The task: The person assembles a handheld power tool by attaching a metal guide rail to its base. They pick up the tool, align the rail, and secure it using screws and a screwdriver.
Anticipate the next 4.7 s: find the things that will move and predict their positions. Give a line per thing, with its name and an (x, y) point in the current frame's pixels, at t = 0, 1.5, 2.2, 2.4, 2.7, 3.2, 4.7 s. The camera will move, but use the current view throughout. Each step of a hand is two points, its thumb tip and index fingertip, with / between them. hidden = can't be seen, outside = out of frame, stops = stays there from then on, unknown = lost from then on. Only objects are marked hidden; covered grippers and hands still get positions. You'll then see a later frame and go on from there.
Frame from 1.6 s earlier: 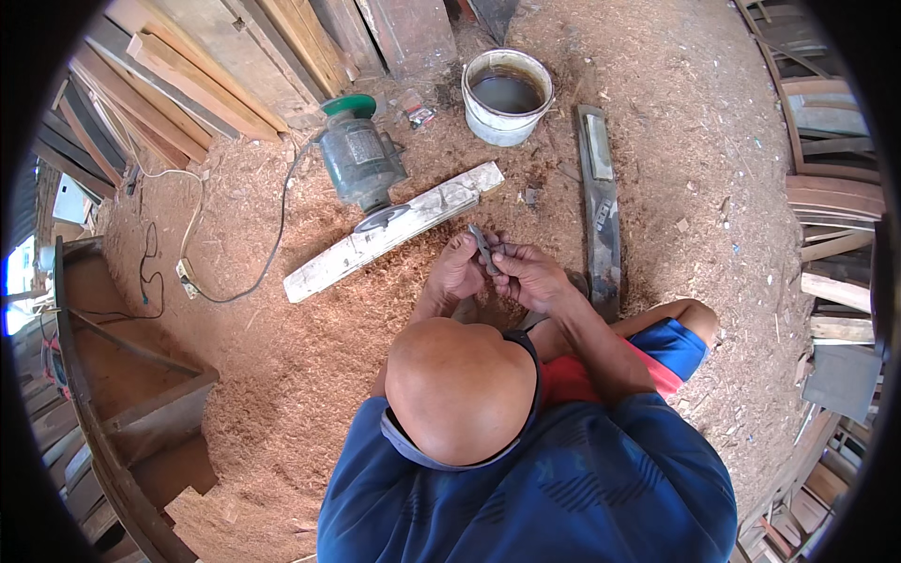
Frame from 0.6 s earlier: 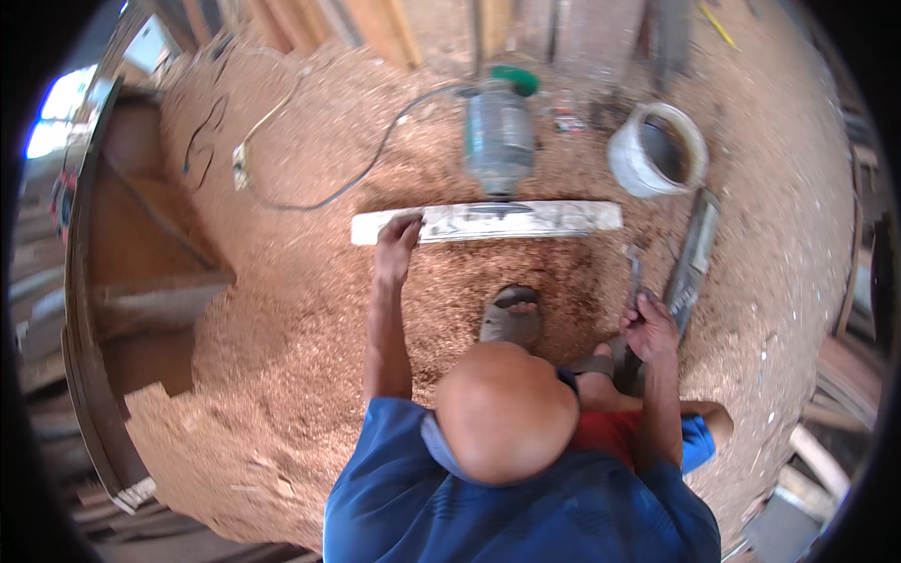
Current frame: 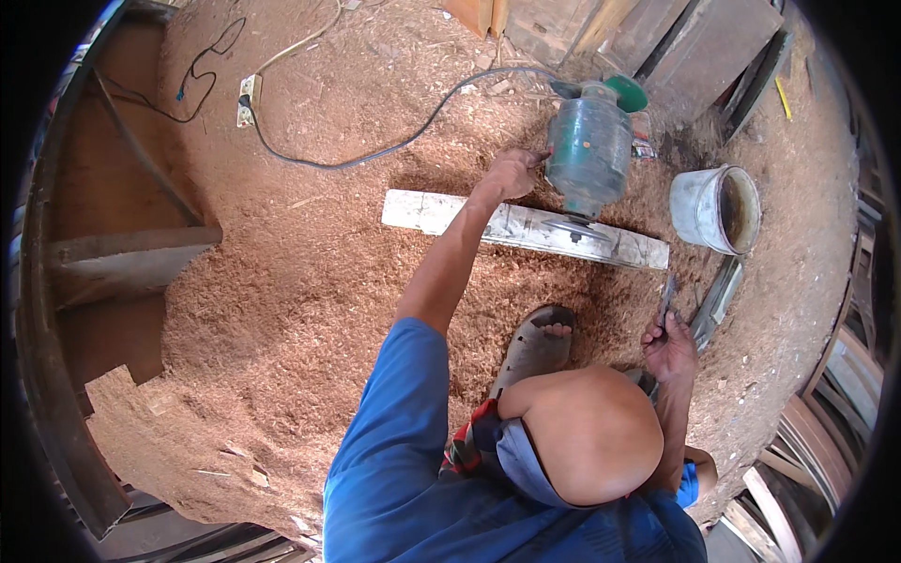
small metal planer blade: (666, 301) (741, 205) (717, 188) (730, 220) (601, 335) (573, 339) (532, 320)
white painted wooden plank: (528, 229) (528, 229) (528, 229) (528, 229) (528, 229) (528, 229) (535, 293)
left hand: (528, 169)/(540, 156) (563, 378)/(580, 367) (555, 405)/(567, 387) (566, 349)/(580, 334) (596, 325)/(606, 308) (573, 337)/(576, 336) (521, 315)/(524, 317)
right hand: (672, 314)/(666, 309) (739, 217)/(736, 217) (721, 199)/(722, 196) (727, 236)/(725, 233) (608, 343)/(597, 338) (646, 296)/(658, 275) (611, 378)/(618, 353)

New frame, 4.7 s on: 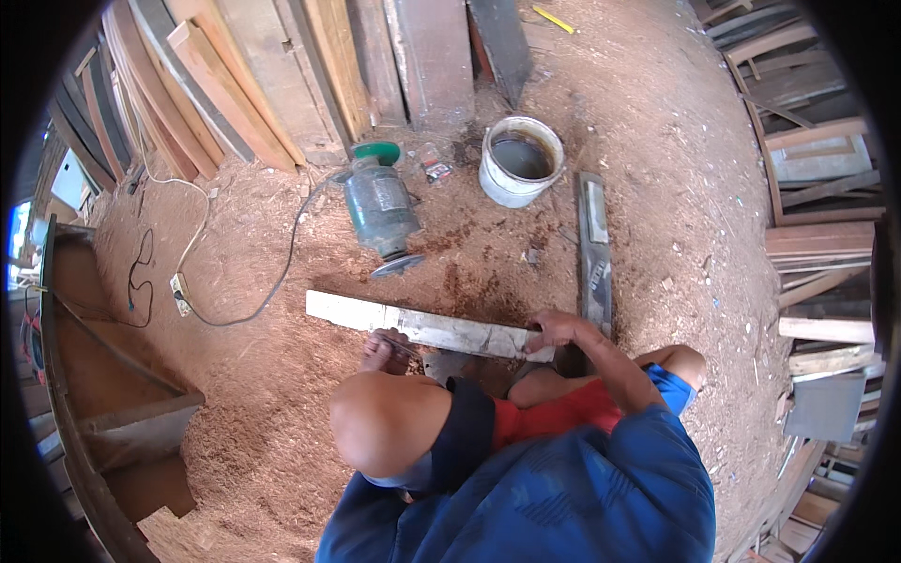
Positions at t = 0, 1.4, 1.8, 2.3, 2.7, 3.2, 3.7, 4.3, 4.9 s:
small metal planer blade: (396, 343) (351, 336) (354, 324) (339, 315) (344, 307) (337, 306) (363, 293) (412, 295) (475, 301)
small metal planer blade: (598, 274) (598, 274) (598, 274) (598, 274) (598, 274) (598, 274) (598, 274) (557, 281) (502, 290)
white painted wooden plank: (429, 328) (422, 122) (279, 43) (301, 30) (321, 39) (385, 80) stops
left hand: (384, 344)/(388, 344) (345, 340)/(347, 335) (340, 325)/(343, 319) (328, 316)/(331, 310) (332, 307)/(337, 304) (324, 310)/(327, 300) (349, 298)/(348, 281) (399, 287)/(403, 285) (465, 292)/(471, 292)
right hand: (529, 352)/(529, 330) outside outside outside outside (554, 93)/(565, 91) (601, 269)/(626, 266) (611, 288)/(618, 284) (506, 297)/(506, 284)

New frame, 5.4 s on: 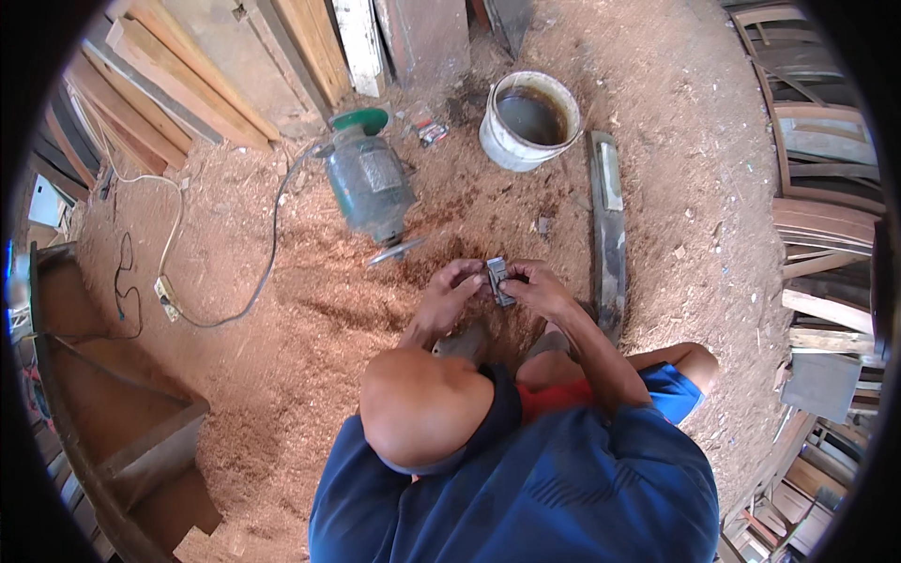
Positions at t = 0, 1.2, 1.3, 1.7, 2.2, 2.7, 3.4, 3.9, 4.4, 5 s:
small metal planer blade: (494, 281) (518, 214) (505, 240) (485, 278) (485, 292) (486, 297) (484, 297) (466, 300) (454, 297) (451, 319)
dark grey wooden plank: (608, 242) (608, 242) (608, 242) (608, 242) (607, 238) (639, 238) (664, 242) (655, 255) (654, 256) (721, 181)
pale rectangular sharpening stone: (608, 176) (608, 176) (608, 176) (608, 176) (608, 176) (620, 171) (626, 165) (625, 172) (622, 170) (627, 147)
left hand: (477, 277)/(481, 268) (481, 272)/(477, 254) (486, 272)/(482, 254) (484, 285)/(483, 282) (485, 292)/(481, 289) (485, 298)/(482, 295) (480, 293)/(478, 290) (462, 295)/(460, 289) (451, 304)/(448, 291) (453, 312)/(452, 305)
right hand: (502, 284)/(500, 280) (522, 217)/(524, 207) (512, 251)/(511, 239) (494, 295)/(496, 280) (594, 292)/(625, 272) (640, 291)/(669, 270) (666, 277)/(688, 262) (639, 275)/(669, 256) (666, 274)/(651, 266) (728, 177)/(721, 184)

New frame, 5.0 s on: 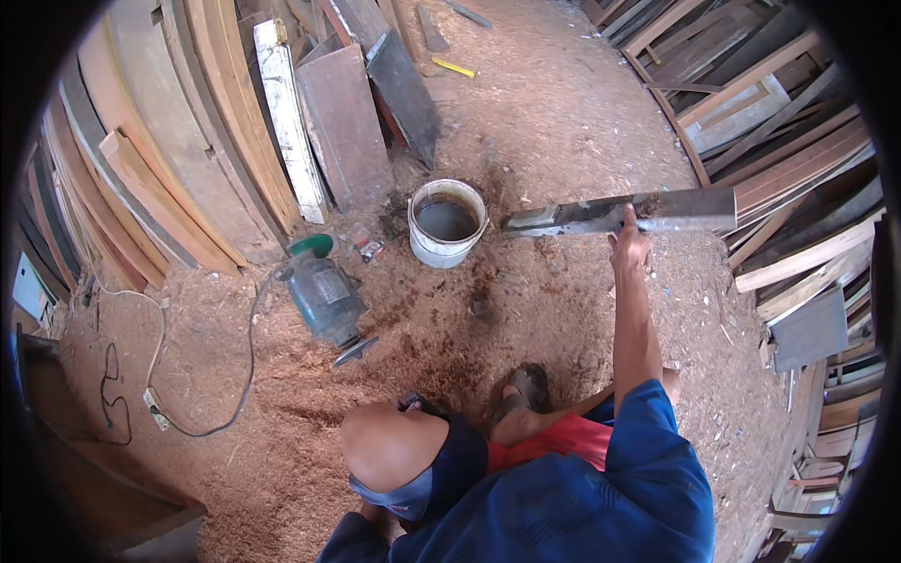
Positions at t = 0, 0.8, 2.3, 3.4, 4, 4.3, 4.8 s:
small metal planer blade: (411, 401) hidden (455, 411) (466, 423) stops
dark grey wooden plank: (619, 214) (459, 53) (331, 136) (331, 136) (331, 136) (331, 136) (341, 141)
pale rectangular sharpening stone: (532, 218) (445, 149) (342, 234) (359, 194) (361, 195) (357, 248) (357, 248)
left hand: (411, 394)/(410, 389) (424, 412)/(422, 411) (451, 409)/(455, 407) (462, 419)/(468, 414) stops
right hand: (627, 207)/(624, 216) (465, 52)/(481, 46) (343, 232)/(363, 233) (361, 210)/(372, 193) (368, 205)/(380, 197) (358, 219)/(383, 198) (340, 134)/(368, 124)

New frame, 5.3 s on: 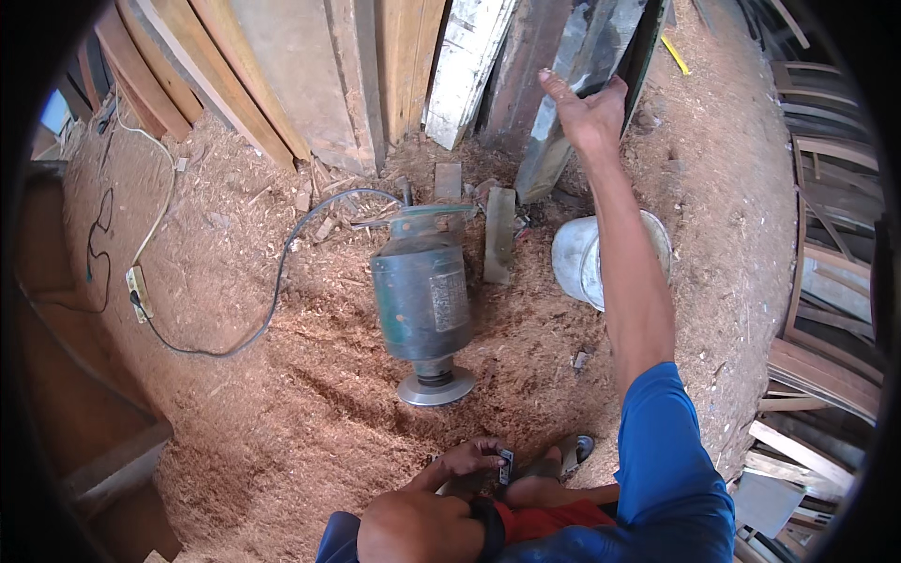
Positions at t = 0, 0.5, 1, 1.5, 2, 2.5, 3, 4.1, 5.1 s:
dark grey wooden plank: (580, 70) (562, 78) (558, 80) (556, 67) stops
pale rectangular sharpening stone: (498, 235) (498, 235) (498, 235) (498, 235) (494, 236) (537, 183) (544, 123) (543, 111) (536, 119)
right hand: (538, 78)/(611, 82) (569, 68)/(573, 69) (516, 67)/(580, 39) (543, 54)/(594, 51) (491, 236)/(514, 240) (530, 185)/(557, 182) (530, 134)/(566, 122) (526, 109)/(568, 114) (518, 118)/(562, 122)

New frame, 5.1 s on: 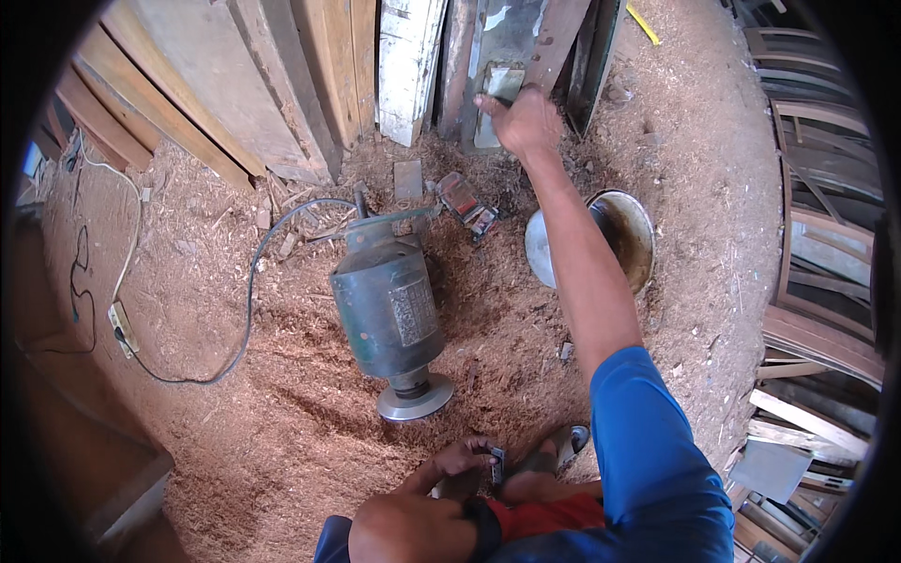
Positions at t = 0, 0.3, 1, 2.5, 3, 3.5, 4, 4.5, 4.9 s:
small metal planer blade: (497, 466) (498, 462) (497, 463) (498, 462) (498, 463) (496, 464) (520, 386) (625, 247) hidden
left hand: (493, 460)/(499, 456) (493, 461)/(499, 457) (493, 463)/(500, 458) (493, 460)/(501, 455) (493, 465)/(501, 458) (496, 462)/(501, 457) (519, 389)/(514, 385) (504, 452)/(507, 437) (484, 505)/(504, 484)
right hand: (479, 102)/(528, 102) (484, 129)/(522, 124) (480, 128)/(511, 128) (484, 139)/(532, 104) (487, 136)/(521, 120) (487, 222)/(500, 211) (529, 408)/(526, 384) (618, 251)/(615, 242) (601, 229)/(600, 229)

